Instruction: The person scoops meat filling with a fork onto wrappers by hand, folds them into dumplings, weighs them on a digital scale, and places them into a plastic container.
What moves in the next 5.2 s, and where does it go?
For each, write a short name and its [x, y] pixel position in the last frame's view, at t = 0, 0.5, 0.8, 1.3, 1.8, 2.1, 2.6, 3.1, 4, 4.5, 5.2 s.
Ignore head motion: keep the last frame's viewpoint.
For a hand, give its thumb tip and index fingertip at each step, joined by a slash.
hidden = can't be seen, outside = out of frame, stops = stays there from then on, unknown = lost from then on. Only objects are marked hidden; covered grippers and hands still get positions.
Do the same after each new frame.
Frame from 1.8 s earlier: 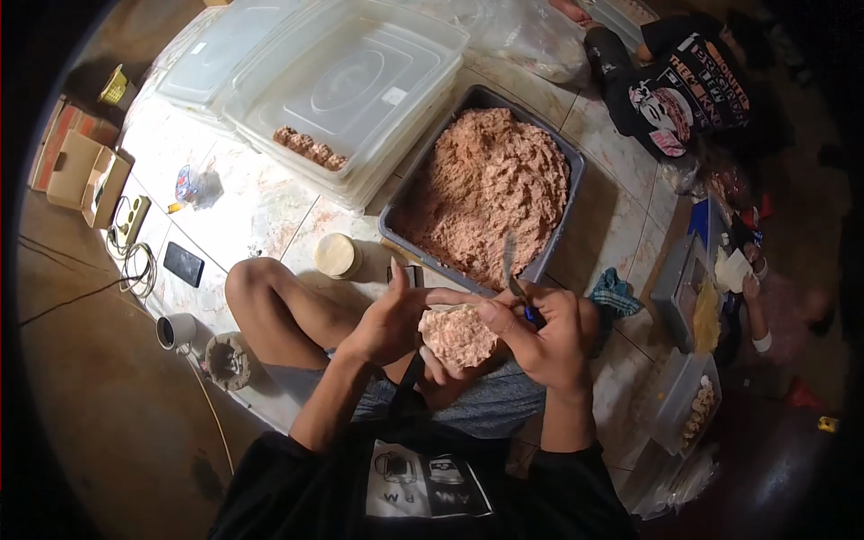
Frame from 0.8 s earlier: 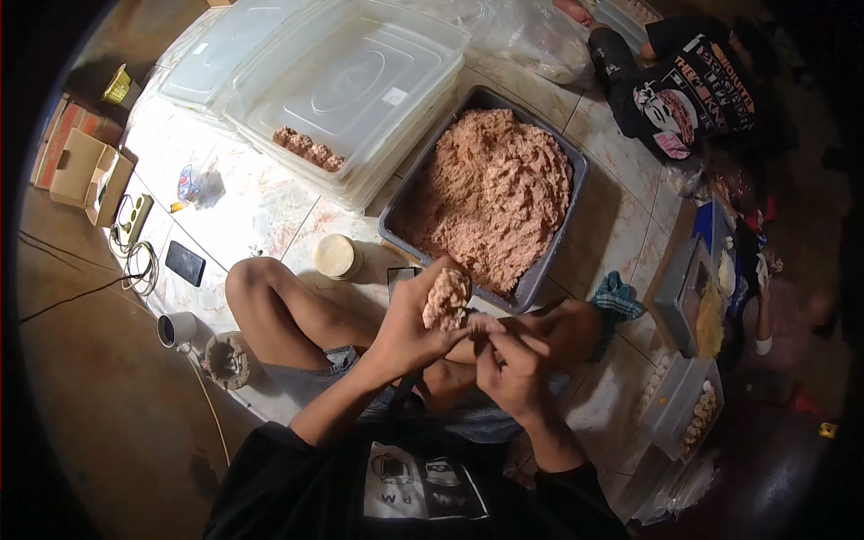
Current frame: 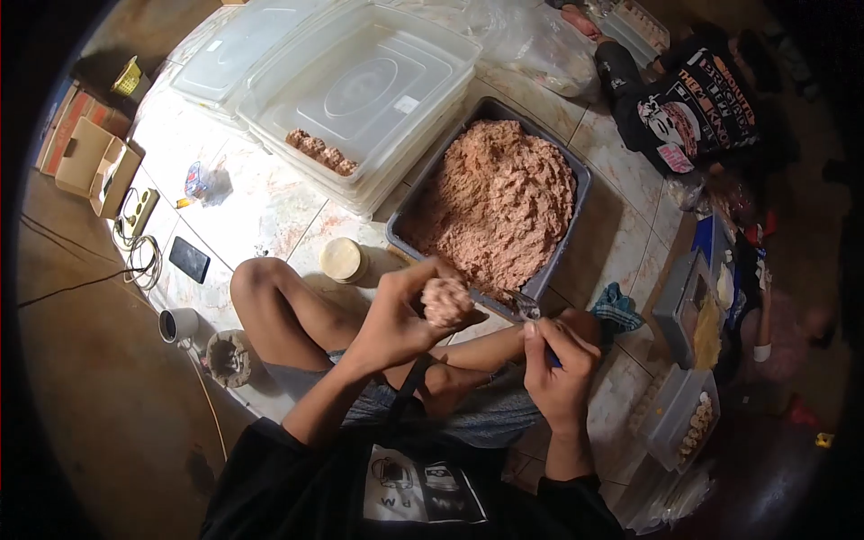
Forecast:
blue-handled metal fork: [537, 328] [512, 345] [546, 315] [506, 323] [550, 303] [494, 323] [508, 329] [540, 264] [510, 274] [514, 267] [537, 272]
meat-filled dumpling: [447, 301] [431, 287] [424, 288] [442, 294] [431, 269] [453, 303] [403, 305] [386, 278] [401, 279] stops
left hand: [478, 317]/[458, 294] [495, 319]/[459, 294] [469, 306]/[440, 296] [455, 305]/[439, 288] [464, 288]/[436, 281] [469, 306]/[455, 291] [446, 321]/[427, 306] [414, 286]/[399, 279] [413, 301]/[417, 283] [409, 295]/[406, 265] [300, 234]/[302, 227]
right hand: [533, 327]/[535, 334] [507, 344]/[507, 351] [547, 327]/[550, 323] [513, 327]/[520, 332] [563, 304]/[558, 308] [501, 331]/[502, 330] [529, 327]/[526, 331] [528, 262]/[530, 264] [489, 273]/[495, 276] [484, 263]/[489, 269] [529, 266]/[530, 267]

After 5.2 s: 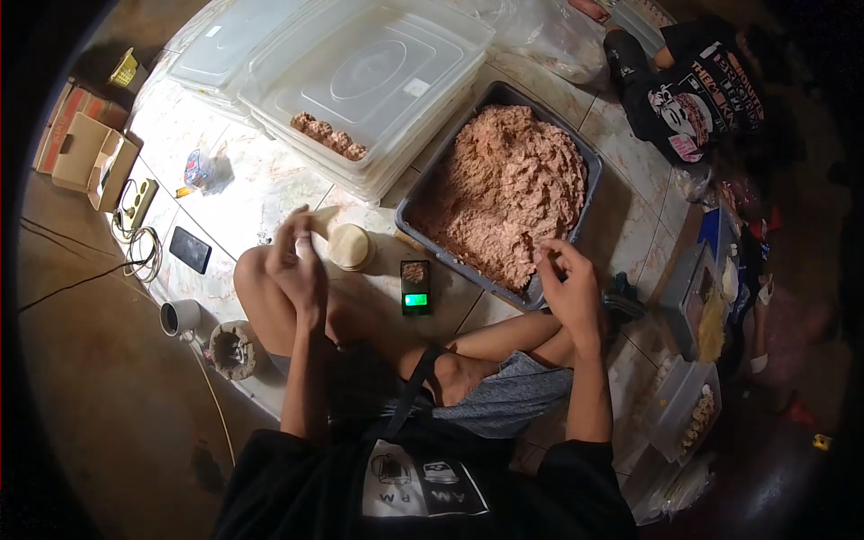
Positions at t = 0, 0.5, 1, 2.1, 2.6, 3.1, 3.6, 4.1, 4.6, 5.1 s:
blue-handled metal fork: [551, 262] [492, 280] [510, 305] [491, 240] [489, 278] [479, 229] [459, 294] [466, 299] [489, 288] [478, 300]
meat-filled dumpling: [308, 236] [447, 258] [447, 270] [414, 289] [410, 271] [375, 271] [415, 275] [422, 271] [429, 267] [448, 280]
left hand: [306, 222]/[308, 215] [473, 254]/[477, 253] [402, 230]/[459, 236] [373, 257]/[416, 263] [366, 249]/[413, 247] [340, 250]/[382, 242] [374, 245]/[433, 246] [377, 251]/[430, 242] [377, 246]/[436, 230] [382, 253]/[442, 249]
right hand: [543, 256]/[544, 256] [489, 291]/[493, 289] [517, 308]/[526, 311] [464, 239]/[469, 235] [472, 275]/[483, 275] [470, 225]/[479, 223] [455, 298]/[461, 298] [467, 303]/[477, 304] [488, 287]/[492, 292] [472, 300]/[480, 318]

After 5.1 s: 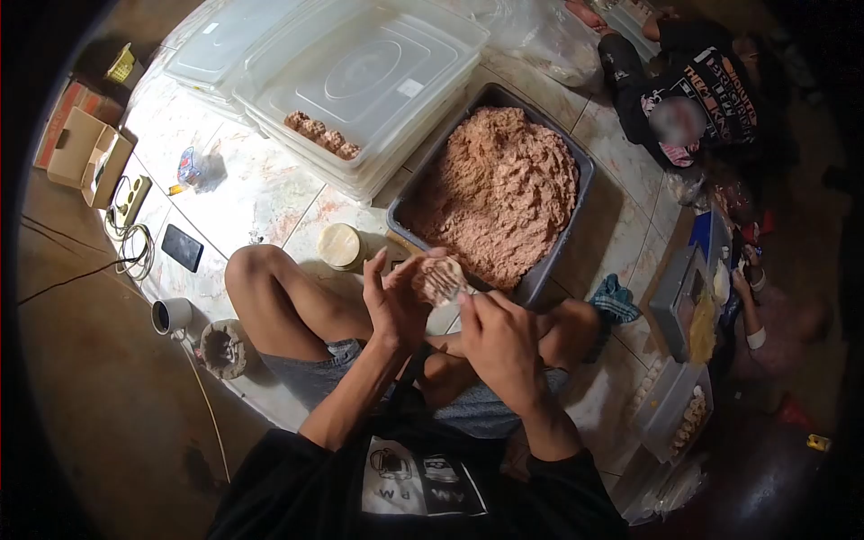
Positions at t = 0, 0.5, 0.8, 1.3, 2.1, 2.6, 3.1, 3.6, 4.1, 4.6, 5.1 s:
blue-handled metal fork: [468, 300] [539, 280] [561, 274] [495, 321] [515, 315] [528, 328] [515, 317] [493, 308] [568, 306] [513, 308] [552, 301]
meat-filled dumpling: [439, 279] [446, 272] [493, 308] [477, 287] [455, 286] [453, 284] [467, 276] [458, 283] [446, 283] [455, 278] [436, 252]
left hand: [373, 252]/[433, 248] [406, 243]/[454, 244] [437, 269]/[476, 281] [486, 310]/[466, 272] [493, 303]/[468, 253] [497, 309]/[477, 273] [503, 301]/[476, 278] [463, 288]/[453, 274] [469, 307]/[457, 268] [461, 283]/[455, 269] [468, 263]/[452, 253]
right hand: [463, 300]/[471, 318] [521, 277]/[537, 296] [531, 286]/[527, 297] [498, 309]/[493, 304] [519, 318]/[519, 310] [526, 325]/[523, 327] [515, 319]/[514, 311] [488, 308]/[503, 320] [568, 304]/[576, 321] [504, 310]/[517, 323] [557, 299]/[561, 307]

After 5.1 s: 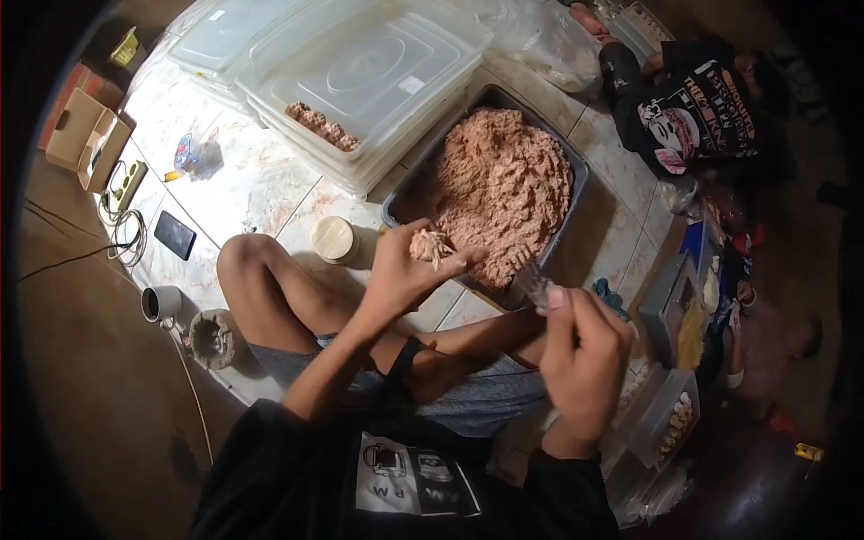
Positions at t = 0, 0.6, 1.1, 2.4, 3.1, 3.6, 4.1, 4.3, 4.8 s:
blue-handled metal fork: [545, 297] [539, 291] [504, 317] [562, 299] [575, 255] [513, 253] stops
meat-filled dumpling: hidden hidden hidden hidden hidden [397, 265] [392, 149] [360, 83] [366, 105]
meat-filled dumpling: [431, 247] [464, 274] [467, 297] [467, 281] [374, 260] [265, 268] [318, 256] [372, 237] [362, 258]
left hand: [461, 260]/[446, 249] [471, 305]/[456, 281] [467, 311]/[461, 282] [483, 298]/[476, 260] [401, 269]/[388, 242] [303, 247]/[291, 252] [347, 238]/[334, 242] [389, 250]/[377, 237] [386, 254]/[371, 248]
right hand: [550, 295]/[553, 304] [541, 295]/[546, 305] [509, 316]/[524, 331] [569, 300]/[573, 308] [570, 248]/[573, 255] [378, 291]/[386, 258] [369, 162]/[362, 132] [349, 91]/[353, 71] [343, 110]/[341, 96]

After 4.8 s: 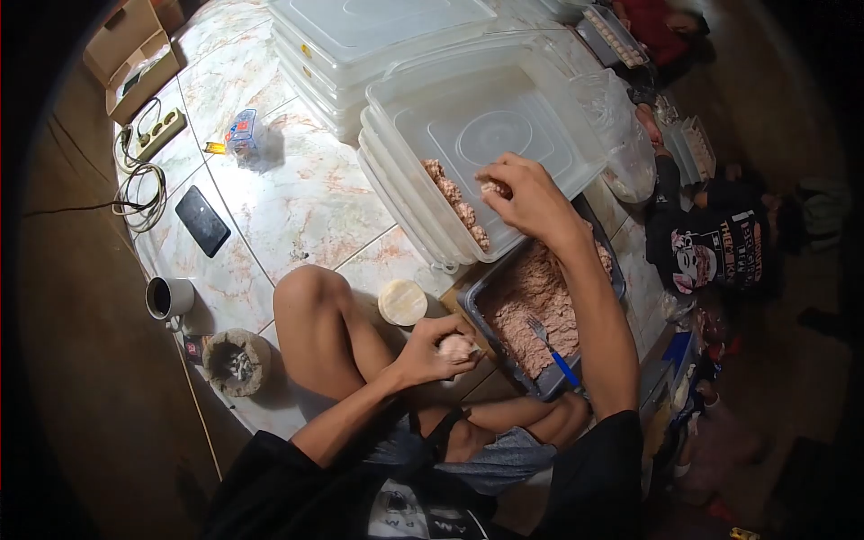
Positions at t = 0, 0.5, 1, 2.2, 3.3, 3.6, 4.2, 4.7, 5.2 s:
blue-handled metal fork: [556, 355] [556, 355] [556, 355] [556, 355] hidden hidden [554, 352] [569, 356] [588, 356]
meat-filled dumpling: [494, 190] [429, 132] hidden [420, 151] stops
meat-filled dumpling: [456, 348] [450, 341] [452, 332] [466, 353] hidden hidden [404, 129] stops
round dumpling wrapper with filling: hidden hidden hidden hidden hidden hidden [411, 300] [412, 310] [392, 307]
left hand: [481, 352]/[469, 342] [480, 355]/[463, 340] [452, 351]/[469, 328] [425, 278]/[409, 290] [424, 321]/[413, 280] [428, 320]/[414, 274] [422, 314]/[416, 297] [421, 305]/[410, 301] [397, 292]/[387, 276]
right hand: [482, 196]/[481, 175] [407, 99]/[441, 133] [453, 172]/[476, 107] [485, 384]/[486, 364] [409, 82]/[444, 126] [374, 90]/[393, 122] [553, 361]/[557, 359] [567, 365]/[570, 353] [589, 362]/[587, 363]

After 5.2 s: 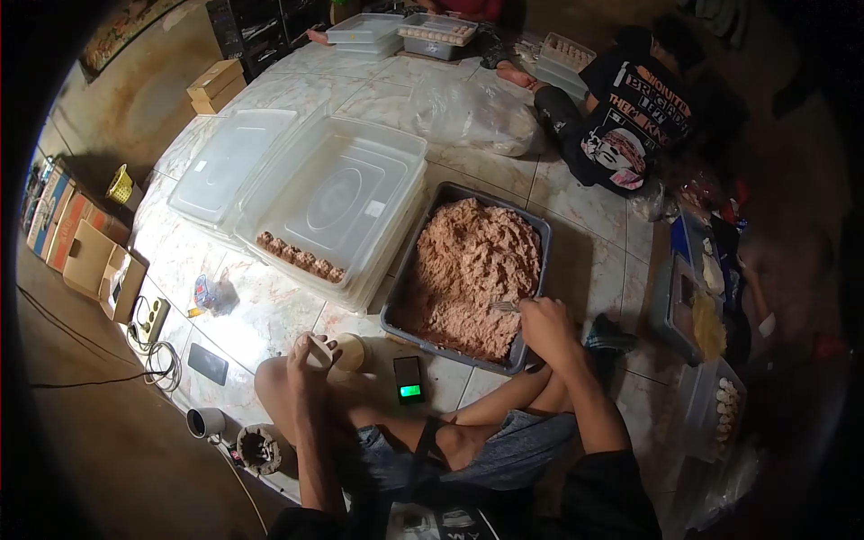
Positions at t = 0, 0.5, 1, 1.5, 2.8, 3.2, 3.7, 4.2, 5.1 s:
blue-handled metal fork: [524, 308] [524, 303] [524, 322] [515, 344] [505, 337] [467, 352] [437, 325] [430, 357] [436, 351]
round dumpling wrapper with filling: [319, 355] [359, 349] [431, 367] [436, 369] [415, 352] [430, 352] [381, 366] [403, 343] [421, 362]
left hand: [309, 342]/[310, 336] [347, 336]/[362, 327] [427, 347]/[444, 351] [429, 349]/[441, 348] [390, 336]/[415, 330] [446, 343]/[439, 347] [355, 354]/[375, 345] [362, 326]/[407, 318] [390, 339]/[429, 334]
right hand: [527, 313]/[529, 315] [517, 318]/[516, 320] [509, 332]/[509, 333] [498, 357]/[497, 356] [498, 339]/[498, 339] [476, 360]/[481, 359] [435, 318]/[435, 320] [441, 358]/[447, 356] [436, 359]/[446, 355]

